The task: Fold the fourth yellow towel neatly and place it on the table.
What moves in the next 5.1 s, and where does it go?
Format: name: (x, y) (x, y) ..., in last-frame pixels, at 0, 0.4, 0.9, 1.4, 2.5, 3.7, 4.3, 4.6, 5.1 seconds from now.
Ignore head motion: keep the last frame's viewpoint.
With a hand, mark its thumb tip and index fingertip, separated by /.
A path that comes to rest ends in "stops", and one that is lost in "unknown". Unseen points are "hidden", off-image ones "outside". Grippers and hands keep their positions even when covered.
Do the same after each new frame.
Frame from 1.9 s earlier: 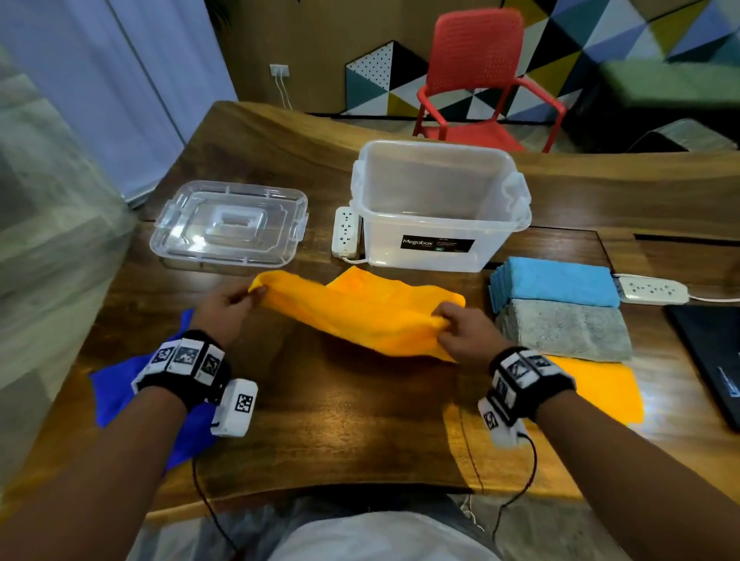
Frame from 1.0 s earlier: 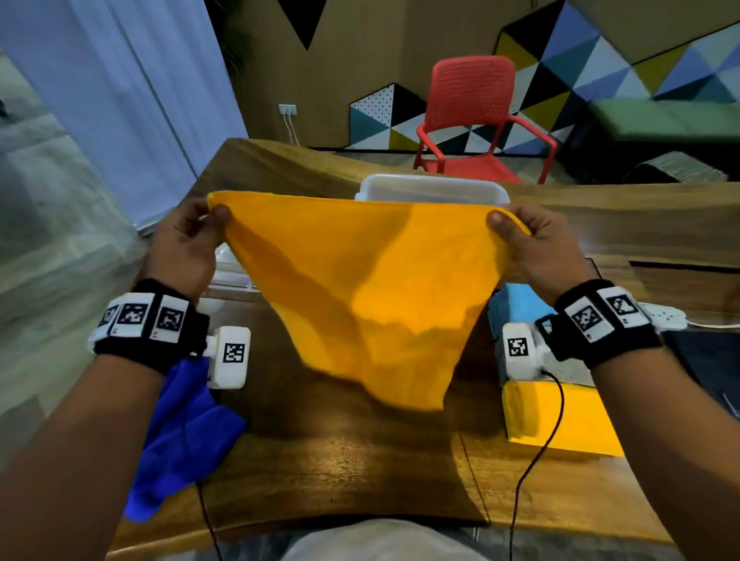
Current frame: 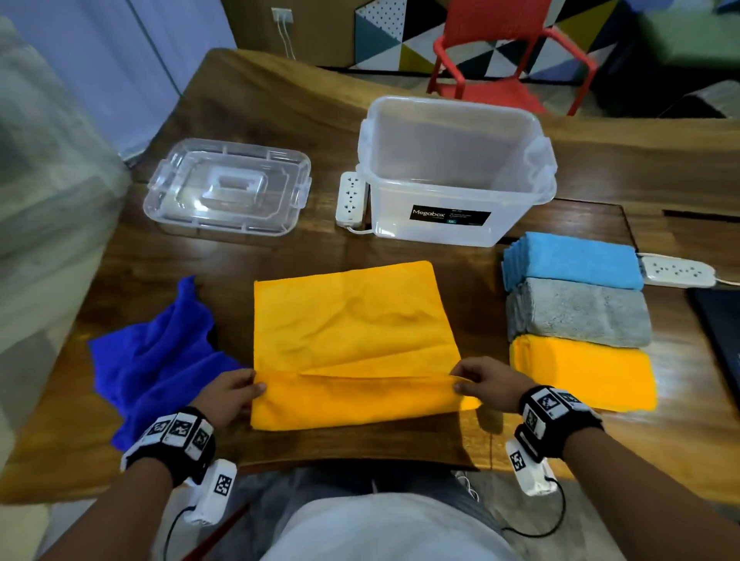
yellow towel: (356, 347) (353, 346) (352, 343) (353, 345) (356, 362) (356, 366) (359, 362) stops
left hand: (264, 384)/(272, 385) (257, 387)/(256, 396) (260, 381)/(248, 385) (264, 299)/(271, 283) (254, 347)/(267, 345) (258, 408)/(260, 357) (276, 394)/(273, 348) stops
right hand: (452, 384)/(449, 382) (439, 350)/(443, 348) (439, 347)/(449, 341) (416, 294)/(407, 267) (438, 326)/(428, 324) (444, 331)/(457, 322) (440, 315)/(438, 303) (450, 305)/(447, 302) (442, 298)/(439, 300)

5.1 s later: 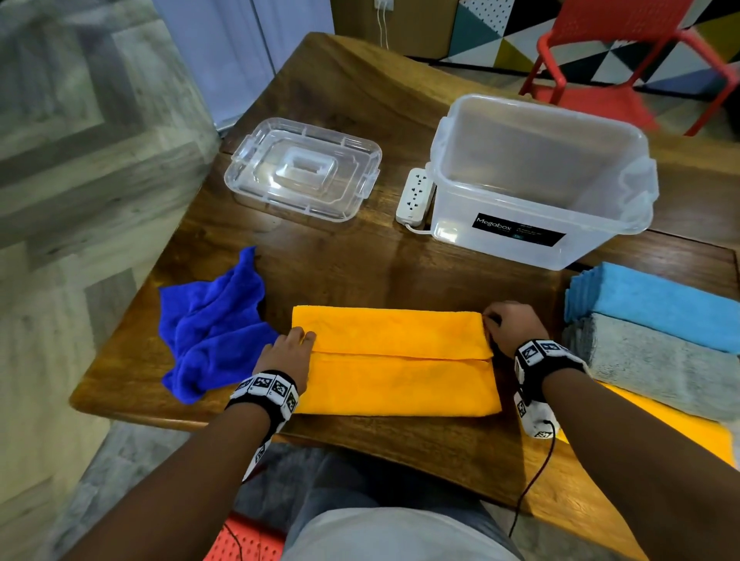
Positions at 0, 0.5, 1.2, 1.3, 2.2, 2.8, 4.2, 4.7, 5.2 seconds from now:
left hand: (304, 373)/(312, 327) (302, 374)/(312, 328) (301, 375)/(311, 328) (302, 374)/(311, 328) (305, 371)/(314, 328) (296, 339)/(299, 340) (287, 415)/(295, 351) (305, 360)/(307, 350) (296, 358)/(300, 356)
right hand: (490, 315)/(486, 316) (485, 324)/(485, 326) (482, 312)/(485, 325) (479, 312)/(486, 331) (471, 327)/(499, 307) (485, 352)/(495, 330) (496, 409)/(497, 346) (479, 351)/(489, 338) (494, 358)/(496, 344)

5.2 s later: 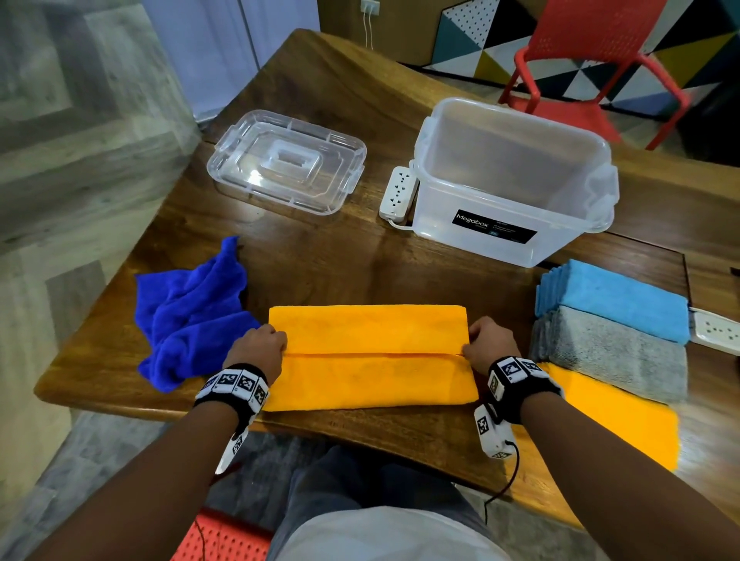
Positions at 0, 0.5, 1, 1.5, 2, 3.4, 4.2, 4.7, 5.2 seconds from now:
yellow towel: (370, 356) (372, 360) (366, 357) (367, 357) (371, 356) (367, 344) (362, 328) stops
left hand: (279, 347)/(283, 345) (295, 351)/(290, 345) (359, 383)/(343, 319) (327, 388)/(292, 316) (325, 389)/(298, 312) (336, 440)/(359, 414) (323, 377)/(325, 380) (325, 370)/(321, 379) (324, 370)/(312, 360)
right hand: (470, 348)/(472, 335) (451, 333)/(462, 313) (358, 391)/(362, 325) (406, 374)/(424, 303) (406, 373)/(430, 306) (445, 398)/(406, 378) (416, 372)/(412, 352) (413, 359)/(419, 359) (407, 359)/(406, 325)

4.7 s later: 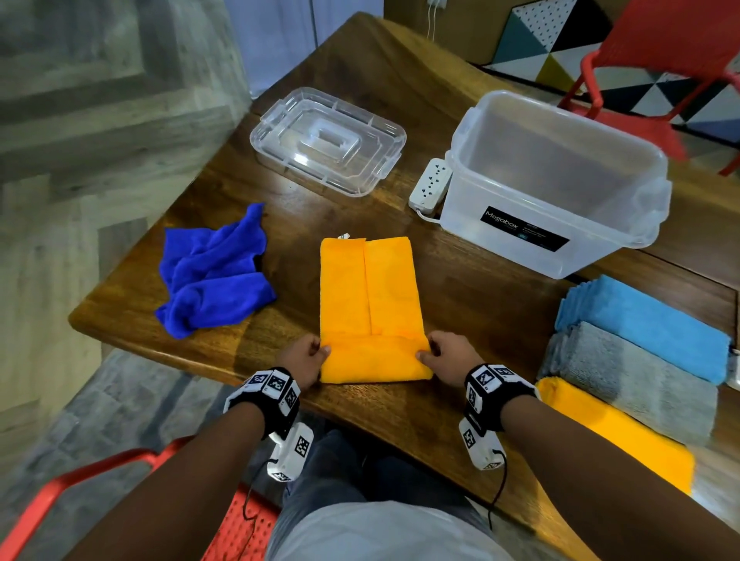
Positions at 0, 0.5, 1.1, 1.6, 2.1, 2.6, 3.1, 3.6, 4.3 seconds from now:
left hand: (329, 346)/(324, 354) (328, 345)/(318, 334) (352, 387)/(344, 341) (335, 371)/(348, 349) (331, 336)/(322, 348) (334, 344)/(328, 334) (333, 333)/(324, 323) (349, 340)/(350, 319) (354, 364)/(355, 325)
right hand: (417, 351)/(424, 351) (411, 348)/(416, 315) (397, 385)/(386, 334) (424, 371)/(398, 345) (418, 339)/(420, 322) (419, 348)/(414, 313) (424, 349)/(419, 325) (389, 370)/(388, 329) (413, 346)/(392, 321)

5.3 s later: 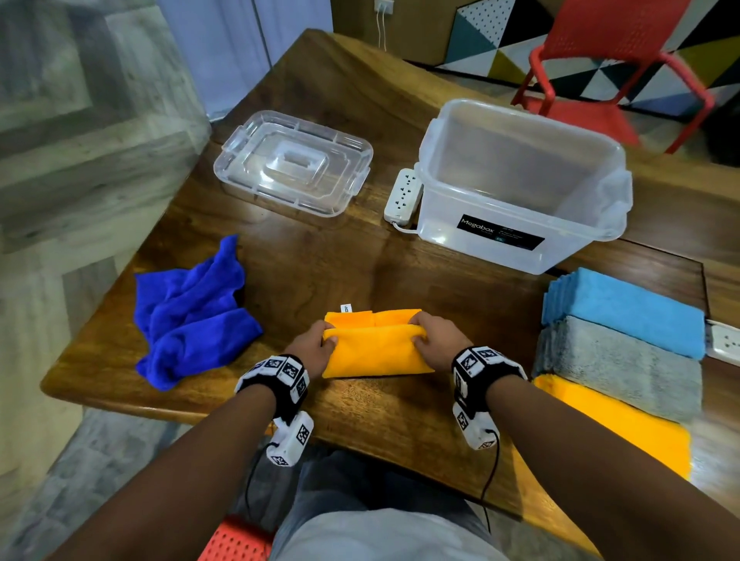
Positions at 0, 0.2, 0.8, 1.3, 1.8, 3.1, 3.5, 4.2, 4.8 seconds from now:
yellow towel: (375, 345) (373, 342) (371, 336) (369, 329) (364, 326) (376, 328) (370, 338) (459, 342) (607, 417)
left hand: (333, 336)/(330, 329) (335, 329)/(334, 324) (334, 310)/(327, 315) (336, 304)/(329, 307) (340, 295)/(338, 299) (373, 344)/(375, 301) (346, 324)/(354, 304) (431, 309)/(442, 310) (562, 366)/(572, 358)
right hand: (414, 336)/(410, 321) (411, 331)/(408, 318) (415, 320)/(404, 310) (412, 316)/(396, 295) (379, 334)/(379, 300) (380, 348)/(386, 305) (399, 342)/(394, 309) (488, 337)/(482, 322) (652, 425)/(651, 396)

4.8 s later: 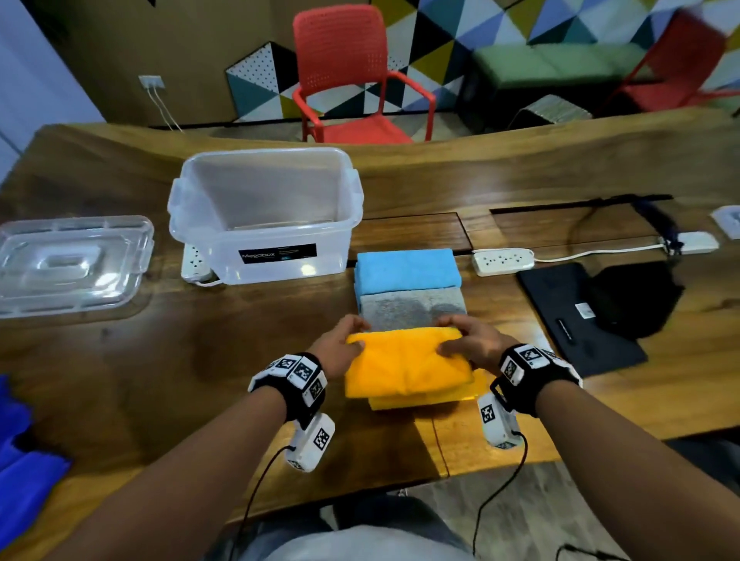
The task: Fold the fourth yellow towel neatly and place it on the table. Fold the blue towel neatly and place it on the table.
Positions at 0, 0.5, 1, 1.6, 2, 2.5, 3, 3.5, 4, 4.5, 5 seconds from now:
yellow towel: (407, 362) (431, 370) (424, 370) (422, 371) (413, 369) stops
dark blue towel: (17, 468) (17, 468) (17, 468) (17, 468) (17, 468) outside (177, 401) (210, 364) (214, 329) (236, 295) (189, 286)
left hand: (362, 339)/(369, 329) (383, 351)/(387, 339) (380, 370)/(394, 360) (398, 376)/(402, 354) (320, 354)/(329, 349) (35, 473)/outside (114, 437)/(146, 429) (124, 342)/(121, 352) (90, 298)/(94, 311) (115, 312)/(133, 297) (42, 346)/(65, 306)
right hand: (438, 350)/(432, 329) (464, 350)/(455, 339) (461, 369)/(449, 350) (452, 369)/(449, 355) (368, 344)/(367, 344) (163, 420)/(166, 427) (202, 392)/(180, 381) (237, 330)/(220, 314) (225, 278)/(245, 285) (217, 233)/(200, 217) (289, 293)/(265, 286)

